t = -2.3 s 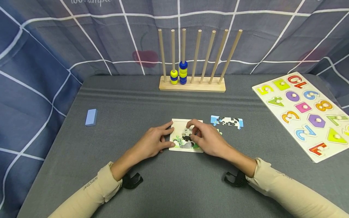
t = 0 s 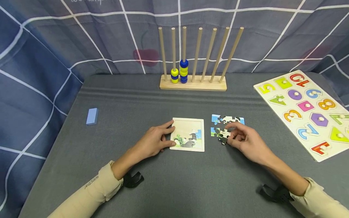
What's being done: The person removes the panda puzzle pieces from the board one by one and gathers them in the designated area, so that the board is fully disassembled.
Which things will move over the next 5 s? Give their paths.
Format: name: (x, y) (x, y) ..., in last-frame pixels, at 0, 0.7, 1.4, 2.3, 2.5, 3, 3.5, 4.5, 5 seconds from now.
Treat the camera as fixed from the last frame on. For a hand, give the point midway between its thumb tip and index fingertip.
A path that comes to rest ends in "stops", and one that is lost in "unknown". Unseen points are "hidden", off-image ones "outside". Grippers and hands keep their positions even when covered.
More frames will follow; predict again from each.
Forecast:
right hand: (225, 135) (230, 132) (229, 134) (224, 133) (213, 134) (193, 137) stops

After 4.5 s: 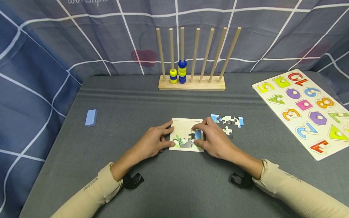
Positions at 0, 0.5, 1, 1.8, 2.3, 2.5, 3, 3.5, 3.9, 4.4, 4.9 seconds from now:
blue and black edge puzzle piece: (195, 135) (195, 135) (195, 134) (228, 132) (241, 132) stops
right hand: (192, 137) (193, 136) (194, 136) (227, 133) (241, 133) (242, 134) (243, 134) (242, 134) (238, 133) (213, 139) (184, 142)

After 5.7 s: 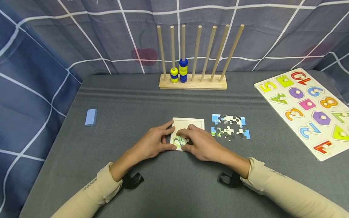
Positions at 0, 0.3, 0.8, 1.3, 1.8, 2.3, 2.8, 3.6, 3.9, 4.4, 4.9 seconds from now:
green leafy corner puzzle piece: (178, 142) (178, 142) (178, 142) (178, 142) (178, 142) (179, 140) (185, 139) (214, 145) stops
right hand: (177, 143) (177, 143) (178, 144) (178, 143) (178, 140) (180, 138) (188, 136) (215, 144) (216, 143) (216, 142) (209, 143)

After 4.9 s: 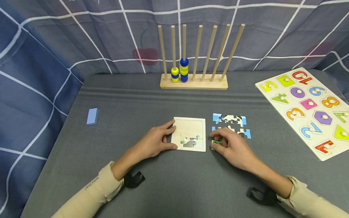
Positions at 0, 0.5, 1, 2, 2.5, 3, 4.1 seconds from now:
right hand: (210, 143) (198, 144) (189, 143) stops

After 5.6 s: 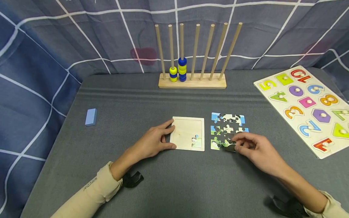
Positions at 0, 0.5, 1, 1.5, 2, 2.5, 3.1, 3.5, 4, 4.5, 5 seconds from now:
right hand: (233, 145) (234, 146) (233, 146) (232, 146) (213, 148) (195, 146) (195, 142) (195, 143) stops

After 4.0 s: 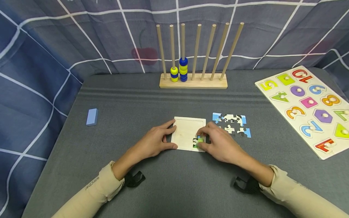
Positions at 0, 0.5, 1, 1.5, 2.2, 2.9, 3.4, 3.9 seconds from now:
green corner puzzle piece with panda patch: (198, 142) (199, 143) (199, 143) (199, 143) (211, 144) (238, 148) (247, 148) (247, 147)
right hand: (197, 142) (198, 143) (199, 142) (198, 140) (211, 142) (239, 144) (247, 145) (247, 145)

